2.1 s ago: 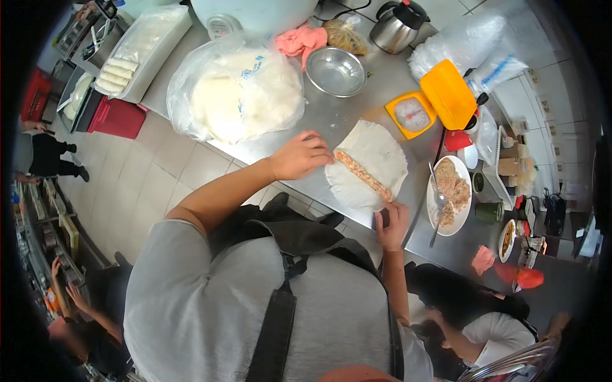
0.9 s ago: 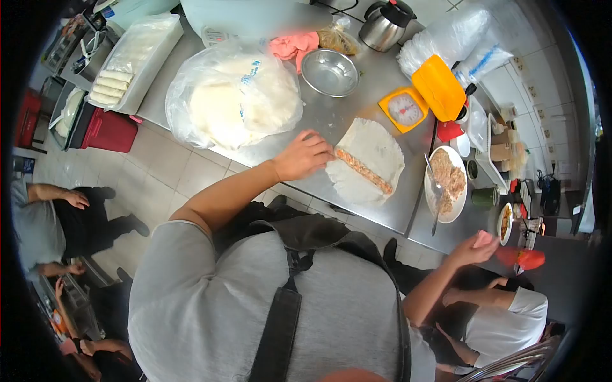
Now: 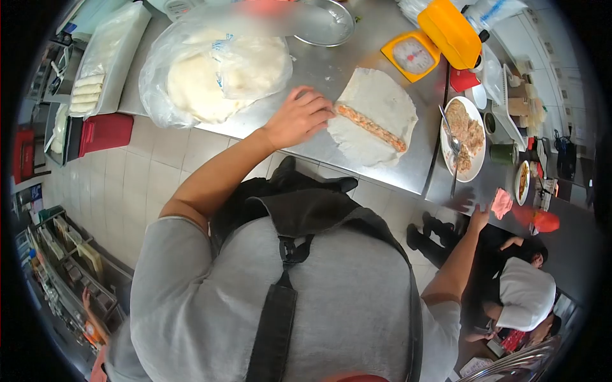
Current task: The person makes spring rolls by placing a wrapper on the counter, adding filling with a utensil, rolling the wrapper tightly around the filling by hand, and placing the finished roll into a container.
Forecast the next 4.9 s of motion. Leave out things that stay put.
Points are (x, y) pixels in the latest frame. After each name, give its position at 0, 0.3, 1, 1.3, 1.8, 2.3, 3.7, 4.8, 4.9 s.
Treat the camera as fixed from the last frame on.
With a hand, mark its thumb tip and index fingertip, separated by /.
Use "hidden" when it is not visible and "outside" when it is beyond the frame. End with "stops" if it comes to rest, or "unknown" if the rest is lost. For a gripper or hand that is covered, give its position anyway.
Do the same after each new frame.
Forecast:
spring roll wrapper with meat filling: (373, 120) (374, 121) (377, 123) (379, 119) (380, 112) (381, 110) (381, 110) (385, 114) (385, 113)
left hand: (323, 127)/(333, 117) (325, 126)/(333, 117) (328, 123)/(338, 120) (336, 121)/(340, 117) (344, 101)/(343, 97) (346, 95)/(345, 92) (339, 113)/(348, 98) (360, 122)/(387, 100) (364, 121)/(392, 99)
right hand: (477, 203)/(487, 201) (474, 211)/(473, 204) (390, 168)/(396, 156) (398, 163)/(401, 159) (404, 149)/(405, 147) (410, 141)/(411, 141) (398, 146)/(407, 136) (392, 144)/(404, 123) (393, 144)/(404, 121)

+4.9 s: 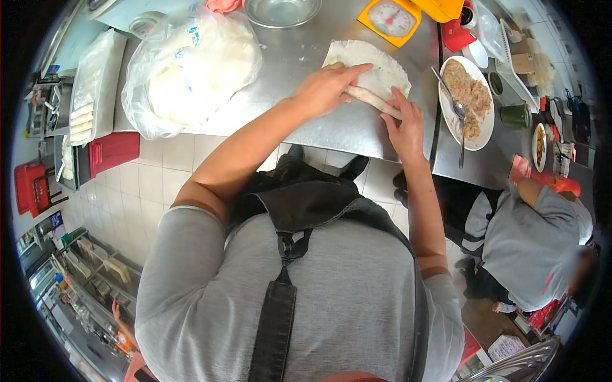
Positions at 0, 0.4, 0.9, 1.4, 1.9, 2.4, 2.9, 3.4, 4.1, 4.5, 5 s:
left hand: (347, 96)/(372, 67) (358, 102)/(382, 75) (363, 109)/(385, 79) (370, 109)/(394, 79) (332, 90)/(358, 54) (325, 92)/(343, 55) (327, 93)/(350, 57) (343, 96)/(369, 63) (329, 88)/(347, 49) (331, 70)/(342, 38) (350, 95)/(376, 66)
right hand: (385, 116)/(392, 89) (373, 112)/(378, 81) (394, 123)/(399, 93) (389, 122)/(396, 90) (387, 122)/(394, 89) (387, 123)/(393, 90) (370, 115)/(375, 82) (352, 103)/(354, 69) (392, 123)/(401, 100) (403, 102)/(405, 94) (369, 108)/(368, 91)

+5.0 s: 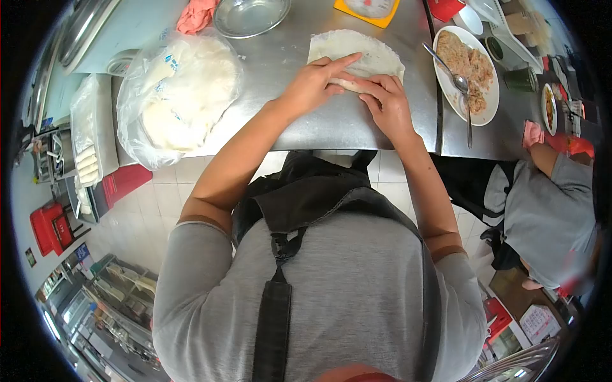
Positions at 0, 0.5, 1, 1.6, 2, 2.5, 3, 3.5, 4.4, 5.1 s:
spring roll wrapper with meat filling: (356, 71) (356, 68) (361, 65) (362, 63) (356, 60) (355, 56) (357, 51) (359, 46) (364, 36) (361, 74)
left hand: (340, 90)/(360, 55) (350, 88)/(375, 55) (351, 77)/(369, 41) (366, 72)/(383, 37) (367, 75)/(388, 36) (327, 62)/(342, 22) (325, 43)/(330, 11) (333, 48)/(346, 14) (346, 38)/(367, 12) (334, 74)/(356, 47)
right hand: (363, 99)/(358, 83) (365, 94)/(360, 77) (386, 95)/(386, 80) (402, 86)/(401, 79) (402, 73)/(403, 65) (397, 77)/(395, 67) (403, 60)/(402, 60) (393, 67)/(391, 52) (384, 48)/(378, 35) (387, 97)/(379, 72)

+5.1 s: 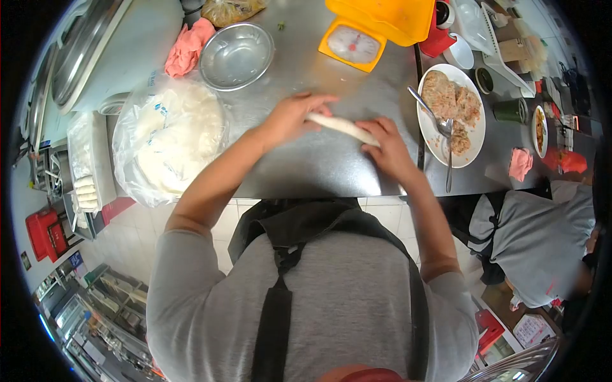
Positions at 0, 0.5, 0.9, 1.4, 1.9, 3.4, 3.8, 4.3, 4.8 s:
spring roll wrapper with meat filling: (342, 126) (337, 136) (339, 102) (341, 115) (309, 164) (197, 221) (75, 196) (79, 177) (78, 176)
left hand: (316, 126)/(337, 99) (302, 135)/(317, 97) (245, 160)/(241, 127) (302, 112)/(319, 76) (301, 190)/(312, 163) (198, 236)/(202, 204) (75, 199)/(72, 188) (76, 184)/(76, 171) (75, 176)/(74, 167)
right hand: (367, 146)/(360, 124) (315, 167)/(328, 128) (327, 108)/(341, 72) (381, 137)/(382, 111) (351, 179)/(356, 173) (247, 267)/(228, 231) (90, 199)/(80, 193) (91, 177)/(84, 173) (84, 177)/(78, 173)

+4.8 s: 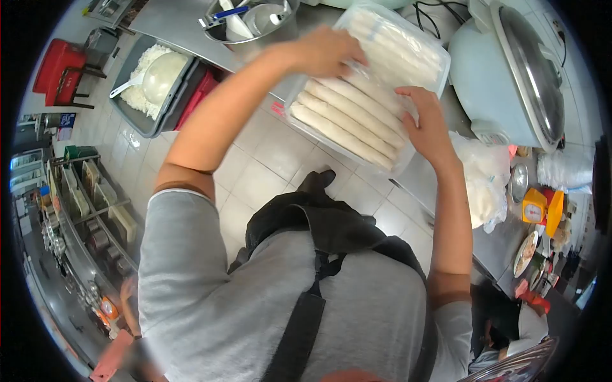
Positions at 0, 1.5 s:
left hand: (338, 67)/(359, 61) (521, 261)/(522, 251)
right hand: (405, 116)/(399, 96) (520, 264)/(526, 251)

